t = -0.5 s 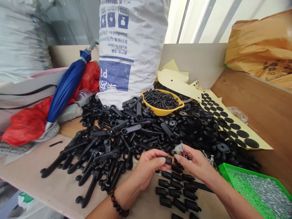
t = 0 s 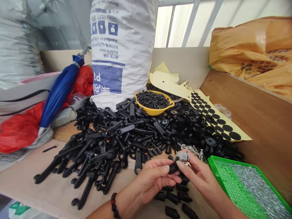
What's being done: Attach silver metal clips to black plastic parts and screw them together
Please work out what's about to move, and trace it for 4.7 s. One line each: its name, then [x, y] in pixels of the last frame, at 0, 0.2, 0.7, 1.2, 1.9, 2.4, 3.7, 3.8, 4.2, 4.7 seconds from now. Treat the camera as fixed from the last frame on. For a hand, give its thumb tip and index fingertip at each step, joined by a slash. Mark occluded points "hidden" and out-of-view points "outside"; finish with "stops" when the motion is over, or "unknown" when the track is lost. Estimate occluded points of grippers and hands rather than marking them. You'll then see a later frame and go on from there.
black plastic cylindrical sleeve: [173, 168] [176, 170] [188, 183] [186, 183] [187, 183] [186, 183] [185, 184] [186, 185] [185, 184] [187, 187]
small black plastic pin: [171, 158] [174, 160] [188, 173] hidden hidden hidden hidden hidden hidden hidden
left hand: [174, 168]/[176, 163] [177, 169]/[179, 166] [191, 180]/[189, 176] [189, 185]/[197, 182] [192, 186]/[193, 182] [188, 182]/[188, 180] [190, 188]/[192, 183] [189, 188]/[194, 183] [187, 185]/[191, 183] [190, 186]/[190, 185]
right hand: [178, 162]/[175, 163] [187, 173]/[187, 178] [196, 185]/[197, 195] [196, 187]/[189, 192] [196, 188]/[196, 202] [195, 188]/[193, 196] [196, 189]/[190, 193] [195, 191]/[187, 189] [193, 189]/[189, 195] [196, 192]/[190, 197]

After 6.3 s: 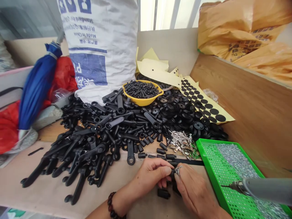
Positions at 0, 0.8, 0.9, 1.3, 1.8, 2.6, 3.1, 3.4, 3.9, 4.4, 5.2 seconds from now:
black plastic cylindrical sleeve: [172, 174] [163, 155] [163, 155] [165, 163] [164, 164] [160, 152] hidden hidden hidden hidden hidden
left hand: [174, 170]/[175, 172] [168, 159]/[168, 155] [166, 158]/[168, 153] [166, 166]/[172, 160] [165, 165]/[169, 166] [152, 149]/[154, 153] [162, 141]/[161, 143] [162, 139]/[162, 141] [163, 138]/[168, 136] [175, 142]/[176, 141] [161, 139]/[160, 141]
right hand: [178, 176]/[175, 183] [171, 157]/[172, 167] [172, 156]/[174, 167] [173, 161]/[171, 170] [170, 163]/[170, 174] [177, 153]/[181, 162] [181, 151]/[183, 159] [180, 150]/[181, 157] [179, 150]/[182, 157] [179, 150]/[181, 157] [186, 148]/[190, 157]

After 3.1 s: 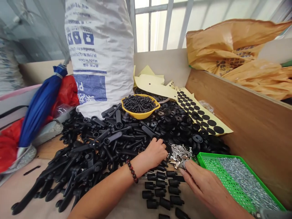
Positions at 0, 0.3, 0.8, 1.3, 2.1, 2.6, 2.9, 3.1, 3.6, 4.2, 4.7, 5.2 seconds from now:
black plastic cylindrical sleeve: hidden hidden hidden hidden hidden [170, 165] [174, 176] [175, 181] [178, 188] [178, 189] stops
left hand: [163, 156]/[162, 158] [163, 154]/[162, 156] [164, 153]/[169, 151] [175, 159]/[177, 157] [161, 154]/[161, 156] [166, 167]/[171, 168] [174, 181]/[179, 177] [175, 187]/[179, 182] [178, 192]/[183, 187] [176, 192]/[182, 188] stops
right hand: [182, 169]/[185, 178] [180, 168]/[183, 176] [180, 168]/[184, 176] [179, 169]/[182, 176] [186, 167]/[191, 176] [184, 172]/[186, 181] [188, 183]/[190, 192] [189, 188]/[189, 196] [189, 192]/[189, 205] [187, 192]/[185, 203] [188, 196]/[185, 202] [187, 194]/[183, 203]

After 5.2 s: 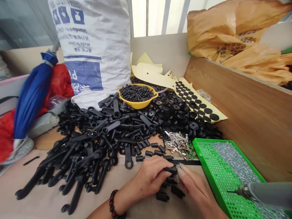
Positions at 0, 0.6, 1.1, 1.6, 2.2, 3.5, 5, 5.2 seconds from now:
right hand: [181, 173]/[177, 181] [177, 174]/[174, 181] [173, 173]/[172, 180] [173, 172]/[172, 185] [175, 173]/[177, 182] [177, 173]/[178, 182] [176, 174]/[176, 186] [176, 172]/[176, 184]

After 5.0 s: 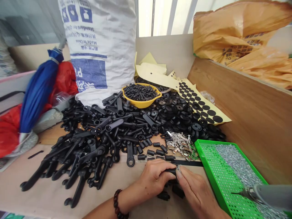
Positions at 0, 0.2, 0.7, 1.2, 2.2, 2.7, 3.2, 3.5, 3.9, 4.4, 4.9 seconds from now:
black plastic cylindrical sleeve: [171, 172] [171, 170] [167, 166] [160, 179] [149, 154] [149, 154] [149, 154] [149, 154] [149, 154] hidden hidden
black plastic cylindrical sleeve: hidden hidden hidden hidden hidden hidden hidden hidden hidden [151, 152] [165, 160]
small black plastic pin: hidden hidden hidden hidden hidden hidden hidden hidden [164, 145] [163, 150] [168, 156]
left hand: [174, 173]/[178, 169] [174, 171]/[179, 167] [170, 169]/[175, 164] [162, 181]/[167, 176] [137, 158]/[139, 157] [139, 153]/[139, 155] [140, 152]/[139, 154] [142, 152]/[143, 153] [142, 151]/[143, 153] [149, 155]/[150, 153] [167, 165]/[165, 161]
right hand: [179, 172]/[178, 185] [178, 171]/[178, 183] [182, 171]/[184, 180] [169, 179]/[167, 189] [164, 138]/[165, 143] [167, 140]/[167, 141] [167, 137]/[167, 140] [167, 137]/[167, 141] [162, 139]/[165, 144] [165, 145]/[163, 146] [172, 158]/[168, 155]

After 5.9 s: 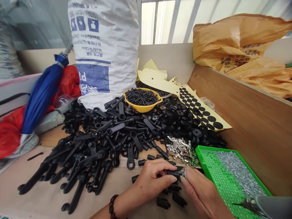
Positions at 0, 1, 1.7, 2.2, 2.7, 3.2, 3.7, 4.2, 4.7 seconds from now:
black plastic cylindrical sleeve: [173, 175] [174, 180] [174, 182] [171, 178] [149, 156] [164, 169] [170, 175] [171, 178] [166, 173]
left hand: [177, 179]/[180, 172] [175, 181]/[181, 181] [178, 186]/[180, 181] [173, 179]/[176, 180] [149, 157]/[152, 157] [165, 172]/[170, 167] [174, 176]/[175, 175] [174, 180]/[176, 179] [170, 175]/[174, 173]
right hand: [182, 178]/[181, 186] [182, 182]/[179, 190] [181, 183]/[181, 192] [177, 180]/[175, 189] [173, 164]/[178, 173] [173, 171]/[172, 179] [178, 176]/[174, 185] [177, 178]/[176, 191] [174, 174]/[171, 184]

